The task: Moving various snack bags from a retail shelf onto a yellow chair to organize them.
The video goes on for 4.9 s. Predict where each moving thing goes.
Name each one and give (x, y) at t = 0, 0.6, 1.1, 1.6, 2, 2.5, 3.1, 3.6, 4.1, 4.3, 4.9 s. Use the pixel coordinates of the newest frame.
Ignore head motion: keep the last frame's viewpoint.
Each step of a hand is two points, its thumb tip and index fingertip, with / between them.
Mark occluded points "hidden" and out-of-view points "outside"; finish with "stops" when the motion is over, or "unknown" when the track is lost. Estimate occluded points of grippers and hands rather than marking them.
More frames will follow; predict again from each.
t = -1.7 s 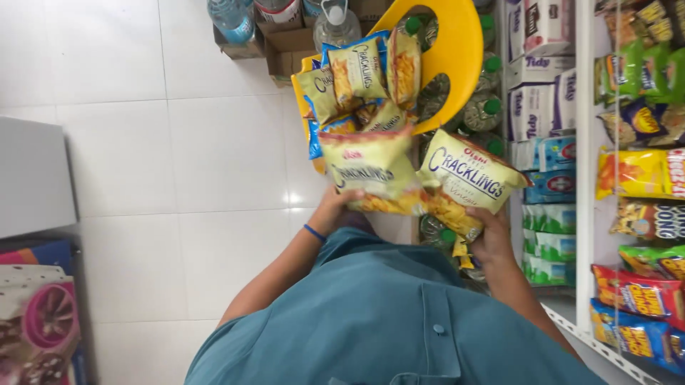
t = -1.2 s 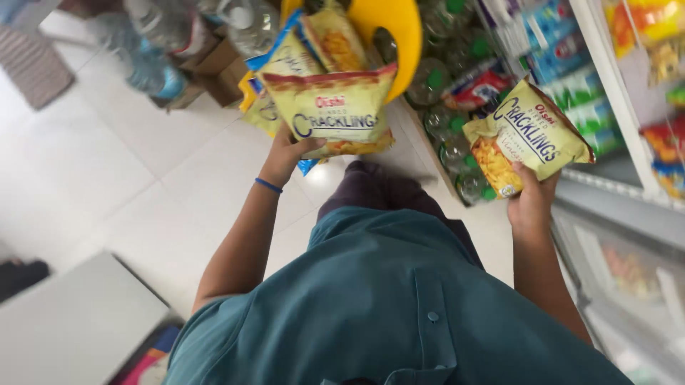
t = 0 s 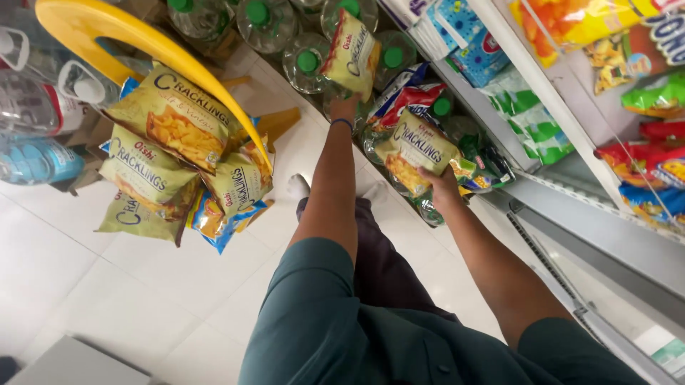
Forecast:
yellow Oishi Cracklings bag: (351, 56) (362, 77) (344, 44) stops
yellow Oishi Cracklings bag: (417, 153) (394, 83) (368, 5) stops
left hand: (362, 91)/(346, 92) (351, 97)/(337, 78) (359, 137)/(360, 132) (339, 118)/(341, 111) outside unknown
right hand: (418, 170)/(427, 155) (397, 123)/(397, 112) (410, 134)/(404, 126) (647, 53)/(628, 47) unknown

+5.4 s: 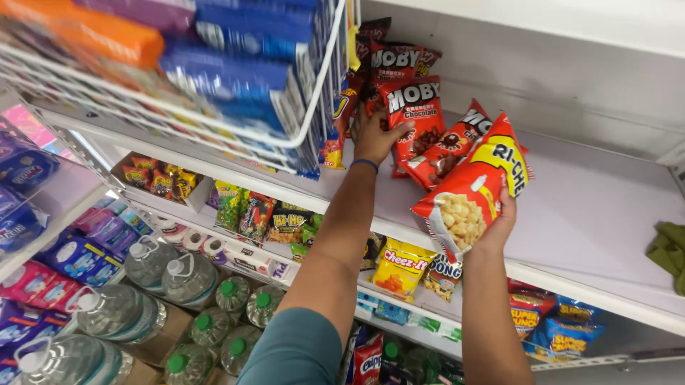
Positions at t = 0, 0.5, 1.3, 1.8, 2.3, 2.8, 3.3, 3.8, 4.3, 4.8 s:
red and yellow Ri-Chee bag: (478, 190) (492, 196) (574, 291) (653, 377) (540, 382) outside outside (384, 357) (396, 383) (390, 372)
red Moby chocolate snack bag: (449, 150) (459, 154) (532, 213) (581, 317) (483, 354) (410, 353) (383, 362) (374, 337) (367, 315) (367, 315)
red Moby chocolate snack bag: (414, 120) (423, 125) (432, 129) (348, 293) outside outside (329, 359) (318, 349) (332, 344) (304, 347)
red Moby chocolate snack bag: (398, 64) (398, 64) (400, 162) (401, 213) outside (310, 354) (320, 314) (327, 305) stops
left hand: (412, 126)/(386, 111) (419, 114)/(406, 115) (420, 99)/(425, 100) (328, 280)/(345, 259) outside outside (327, 353)/(317, 344) (314, 348)/(306, 338) (327, 337)/(324, 336) (295, 349)/(295, 353)
right hand: (503, 188)/(489, 172) (525, 192)/(506, 173) (526, 233)/(507, 211) (644, 330)/(590, 290) (562, 379)/(530, 358) outside/(437, 384) outside (396, 351)/(392, 346) (406, 378)/(399, 377) (395, 368)/(392, 374)

